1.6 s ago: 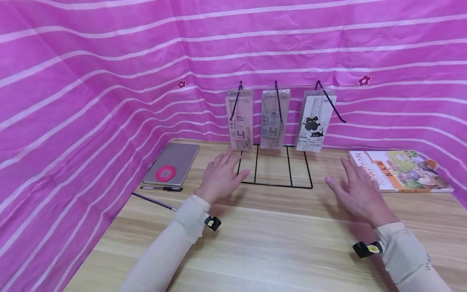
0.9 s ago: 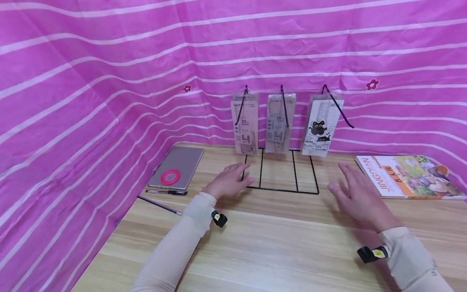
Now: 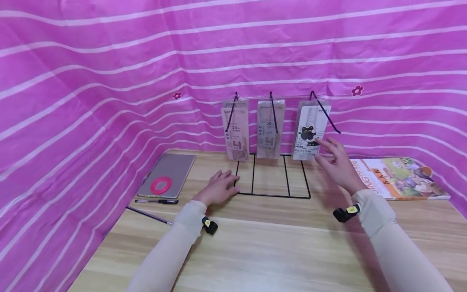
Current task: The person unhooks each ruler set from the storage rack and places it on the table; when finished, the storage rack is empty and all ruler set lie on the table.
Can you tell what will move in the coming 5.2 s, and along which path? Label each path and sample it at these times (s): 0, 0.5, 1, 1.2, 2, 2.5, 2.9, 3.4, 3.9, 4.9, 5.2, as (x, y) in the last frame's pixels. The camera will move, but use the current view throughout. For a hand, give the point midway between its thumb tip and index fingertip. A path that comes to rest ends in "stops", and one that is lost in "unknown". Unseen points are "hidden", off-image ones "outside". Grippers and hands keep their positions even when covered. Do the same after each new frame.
white ruler set with black cats: (310, 131) (307, 132) (312, 140) (316, 146) (337, 172) (351, 182) (369, 182) (352, 184) (339, 182) (323, 180) (323, 180)
right hand: (316, 148) (310, 143) (318, 146) (325, 148) (350, 175) (371, 188) (384, 180) (357, 177) (345, 178) (331, 174) (318, 165)

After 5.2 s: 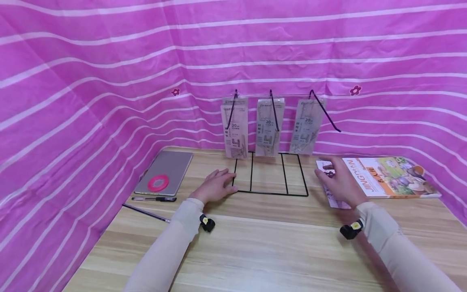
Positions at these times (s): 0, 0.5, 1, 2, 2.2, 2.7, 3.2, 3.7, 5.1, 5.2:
clear blue-grey ruler set: (306, 127) (306, 127) (308, 132) (337, 168) (344, 175) (370, 194) (365, 236) (360, 253) (350, 263) (350, 263)
right hand: (317, 163) (307, 141) (313, 136) (349, 166) (356, 173) (385, 192) (375, 229) (368, 246) (345, 183) (334, 175)

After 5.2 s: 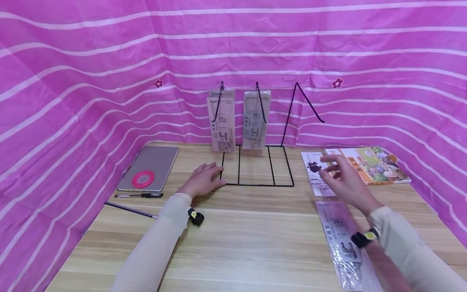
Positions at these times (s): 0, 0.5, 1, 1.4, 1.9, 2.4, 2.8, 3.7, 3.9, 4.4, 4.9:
clear blue-grey ruler set: (256, 121) (256, 121) (253, 121) (256, 125) (267, 137) (277, 156) (280, 164) (314, 201) (311, 217) (305, 228) (304, 229)
right hand: (319, 166) (269, 148) (257, 136) (261, 132) (273, 136) (285, 154) (290, 163) (321, 195) (317, 209) (310, 221) (308, 225)

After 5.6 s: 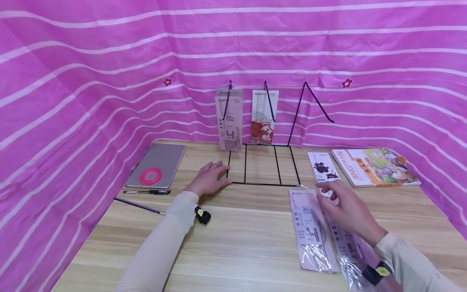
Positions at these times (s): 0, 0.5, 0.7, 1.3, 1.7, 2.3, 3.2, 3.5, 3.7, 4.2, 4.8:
red and white ruler set: (264, 118) (264, 118) (264, 118) (263, 117) (266, 122) (277, 142) (295, 179) (297, 197) (292, 211) (276, 226) (275, 223)
right hand: (316, 191) (298, 159) (292, 152) (269, 130) (272, 128) (285, 140) (306, 179) (306, 194) (298, 206) (281, 219) (280, 220)

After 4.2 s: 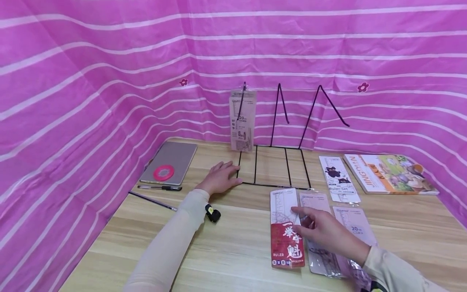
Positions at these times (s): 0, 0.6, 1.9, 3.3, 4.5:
pink ruler set: (243, 122) (243, 122) (243, 122) (243, 138) (245, 205)
left hand: (239, 174) (239, 174) (231, 156) (236, 137) (238, 199)
right hand: (290, 221) (289, 221) (299, 184) stops

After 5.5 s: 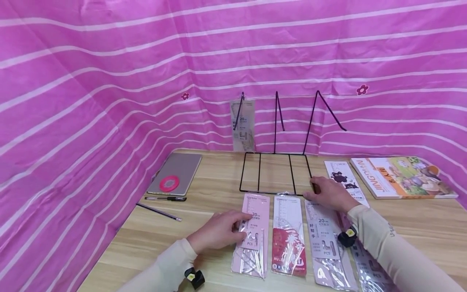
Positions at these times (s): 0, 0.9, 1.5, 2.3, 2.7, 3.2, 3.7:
clear pale green ruler set: (243, 126) (243, 126) (240, 125) (235, 139) (226, 160) (226, 193) (223, 203)
left hand: (247, 228) (235, 181) (235, 140) (231, 139) (220, 160) (214, 189) (212, 198)

